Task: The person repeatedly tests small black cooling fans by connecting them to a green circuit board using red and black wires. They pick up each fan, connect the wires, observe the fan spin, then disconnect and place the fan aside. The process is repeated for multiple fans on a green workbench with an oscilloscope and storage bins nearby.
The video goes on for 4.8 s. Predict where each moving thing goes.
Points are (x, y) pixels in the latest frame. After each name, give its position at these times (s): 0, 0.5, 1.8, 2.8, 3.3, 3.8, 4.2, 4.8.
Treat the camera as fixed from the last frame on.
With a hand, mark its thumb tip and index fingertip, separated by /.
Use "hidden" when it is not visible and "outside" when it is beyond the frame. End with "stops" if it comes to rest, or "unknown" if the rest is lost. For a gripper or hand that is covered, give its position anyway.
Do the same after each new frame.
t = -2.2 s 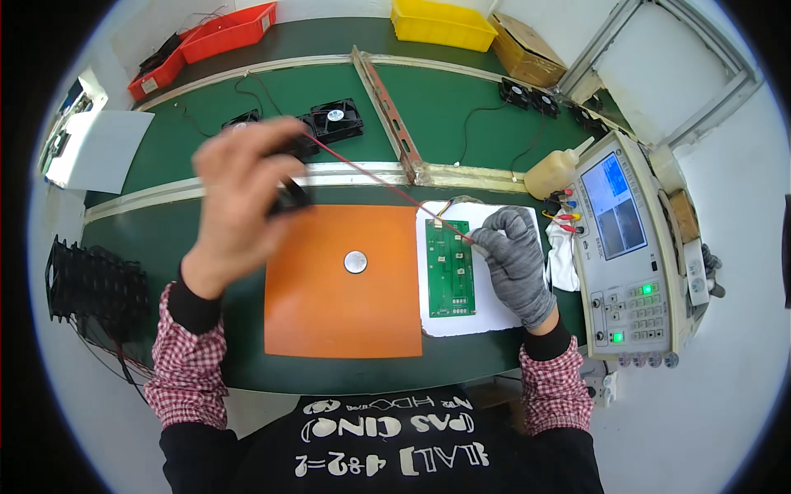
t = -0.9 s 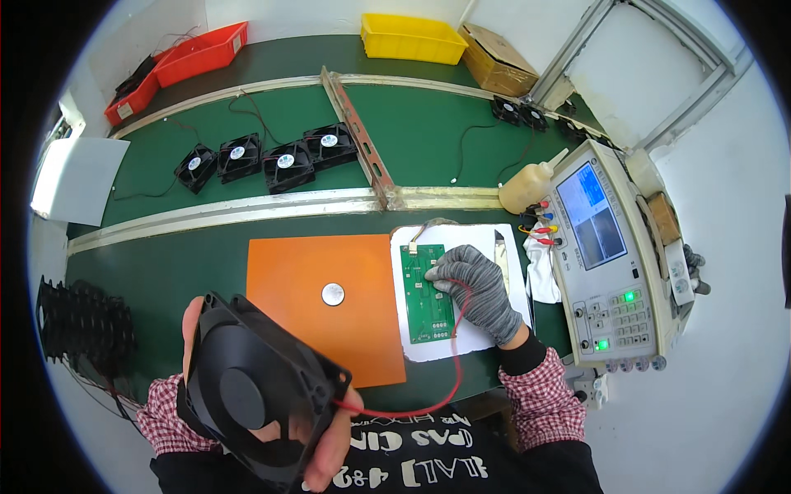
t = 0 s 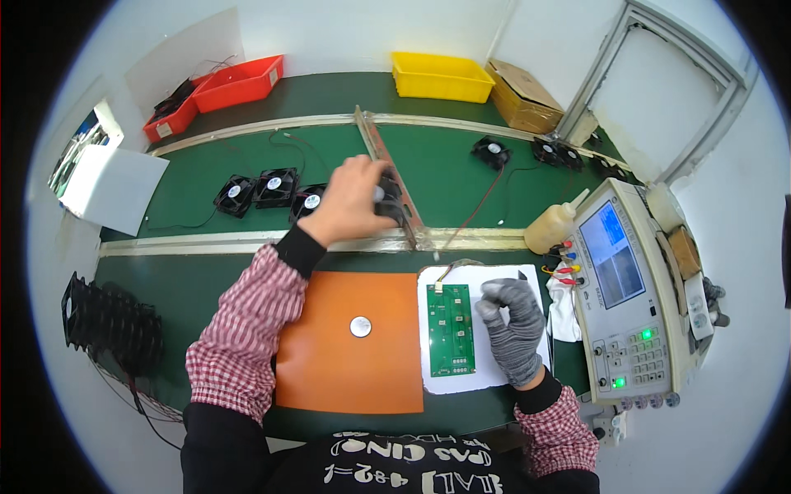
small black cooling fan: (381, 198) (276, 228) (243, 424) (485, 166) stops
small black cooling fan: (310, 204) (310, 204) (310, 204) (395, 326) (367, 328) (384, 401) (259, 439) (484, 161)
small black cooling fan: (276, 186) (276, 186) (276, 186) (276, 186) (276, 186) (276, 186) (276, 186) (356, 178)
left hand: (389, 226)/(389, 172) (290, 279)/(315, 259) (340, 447)/(374, 430) (348, 326)/(345, 329) (364, 364)/(359, 336) (366, 408)/(363, 391) (362, 456)/(388, 444) (371, 198)/(349, 151)
right hand: (478, 305)/(490, 286) (476, 304)/(470, 296) (458, 321)/(450, 313) (470, 327)/(461, 302) (458, 319)/(458, 312) (456, 323)/(461, 314) (451, 323)/(455, 313) (466, 306)/(477, 287)

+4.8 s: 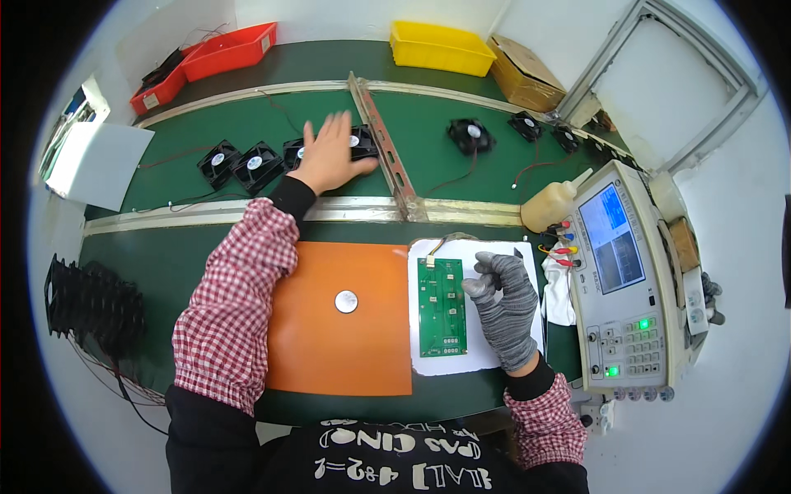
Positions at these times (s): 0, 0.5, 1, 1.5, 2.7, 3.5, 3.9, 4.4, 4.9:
small black cooling fan: (356, 143) (399, 373) (348, 307) (356, 314) (478, 144) (482, 134) stops
small black cooling fan: (297, 153) (297, 153) (297, 153) (297, 153) hidden (226, 180) (348, 294) (346, 300) (264, 403)
left hand: (370, 165)/(350, 116) (362, 394)/(396, 390) (326, 292)/(365, 280) (366, 349)/(373, 271) (403, 189)/(405, 112) (207, 151)/(214, 148) (356, 305)/(350, 248) (363, 337)/(362, 256) (274, 435)/(314, 466)
right hand: (465, 283)/(477, 264) (447, 320)/(435, 299) (460, 292)/(458, 283) (459, 297)/(451, 292) (468, 285)/(471, 276) (455, 363)/(453, 349) (461, 293)/(459, 271) (459, 293)/(451, 272) (454, 298)/(453, 290)

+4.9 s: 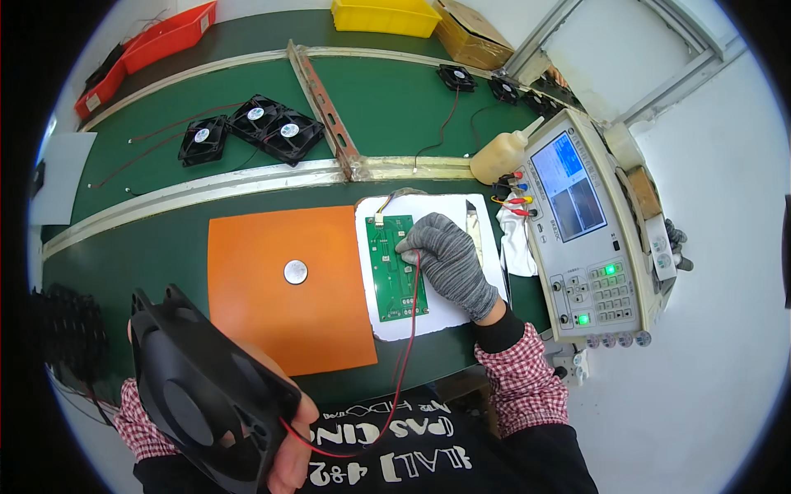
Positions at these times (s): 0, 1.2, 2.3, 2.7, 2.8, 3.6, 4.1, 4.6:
small black cooling fan: (208, 393) (411, 73) stops
small black cooling fan: (292, 135) (391, 387) (300, 273) (297, 268) (296, 268) (214, 391) (474, 79) (474, 79)
small black cooling fan: (257, 117) (257, 117) (257, 117) (257, 117) (257, 117) (257, 117) (257, 117) (271, 178)
left hand: (236, 430)/(284, 458) (338, 381)/(334, 379) (316, 304)/(310, 223) (317, 308)/(310, 225) (317, 306)/(311, 225) (257, 393)/(260, 357) (315, 125)/(297, 83) (280, 245)/(323, 208)
right hand: (407, 257)/(405, 248) (397, 295)/(382, 273) (409, 255)/(412, 247) (409, 259)/(410, 248) (409, 259)/(410, 249) (405, 260)/(407, 248) (416, 238)/(424, 227) (421, 259)/(414, 241)

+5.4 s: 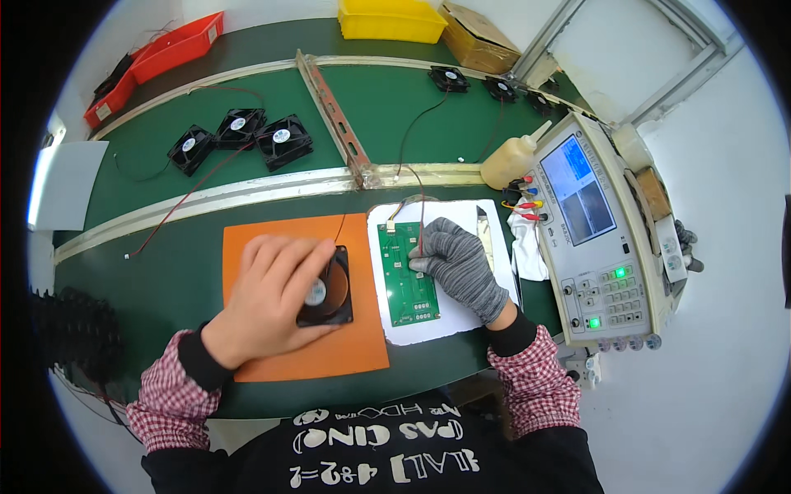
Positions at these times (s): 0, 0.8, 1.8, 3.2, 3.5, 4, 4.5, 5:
small black cooling fan: (319, 289) (262, 367) (489, 89) stops
small black cooling fan: (284, 141) (284, 141) (310, 277) (238, 420) (275, 420) (432, 83) stops
small black cooling fan: (240, 127) (240, 127) (240, 127) (240, 127) (240, 127) (311, 132) (215, 176) (318, 278)
left hand: (332, 320)/(332, 254) (262, 385)/(254, 328) (291, 302)/(323, 292) (176, 412)/(309, 443) (307, 432)/(244, 378) (324, 151)/(307, 107) (235, 209)/(215, 142) (333, 324)/(328, 240)
right hand: (416, 265)/(417, 253) (412, 266)/(415, 256) (428, 270)/(411, 255) (414, 266)/(419, 254) (414, 263)/(414, 252) (433, 242)/(441, 224) (440, 249)/(428, 234) (416, 260)/(417, 251)

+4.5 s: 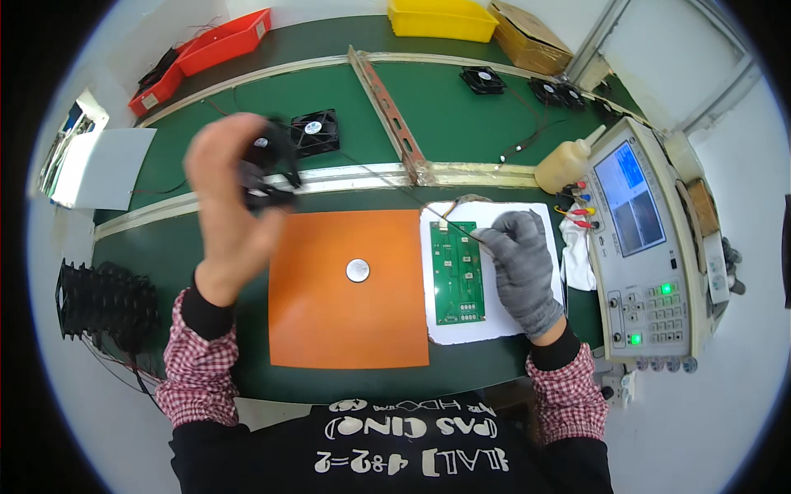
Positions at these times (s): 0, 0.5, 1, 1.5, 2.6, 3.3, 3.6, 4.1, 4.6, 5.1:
small black cooling fan: (266, 167) (365, 272) (364, 273) (364, 298) (501, 82) stops
small black cooling fan: (314, 132) (314, 132) (314, 132) (314, 132) (314, 132) (265, 188) (348, 275) (360, 276) (213, 460) (321, 381)
left hand: (285, 199)/(265, 134) (376, 319)/(378, 235) (376, 318)/(380, 234) (371, 332)/(370, 280) (383, 148)/(355, 88) (264, 205)/(296, 175) (332, 265)/(366, 241) (370, 312)/(370, 234) (251, 470)/(315, 458) (346, 426)/(316, 300)
right hand: (490, 251)/(479, 235) (465, 261)/(467, 251) (467, 264)/(464, 256) (464, 266)/(462, 256) (475, 247)/(483, 225) (481, 256)/(476, 245) (467, 260)/(467, 250) (464, 266)/(471, 257) (460, 268)/(462, 255) (461, 264)/(465, 255)

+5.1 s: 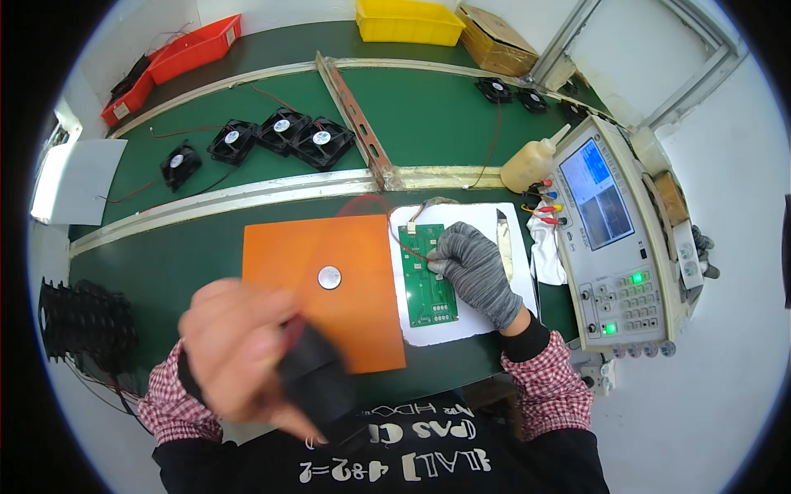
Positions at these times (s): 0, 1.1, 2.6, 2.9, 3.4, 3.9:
small black cooling fan: (315, 377) (475, 84) stops
small black cooling fan: (321, 142) (268, 199) (407, 310) (436, 75) stops
small black cooling fan: (283, 130) (283, 130) (283, 130) (321, 132) (318, 130) (233, 144)
left hand: (334, 429)/(297, 305) (263, 250)/(261, 246) (374, 292)/(405, 256) (296, 139)/(332, 109) (317, 144)/(343, 107) (258, 147)/(211, 135)
right hand: (433, 266)/(436, 256) (443, 255)/(441, 246) (439, 264)/(436, 256) (449, 241)/(455, 221) (427, 274)/(424, 233) (455, 380)/(438, 370)

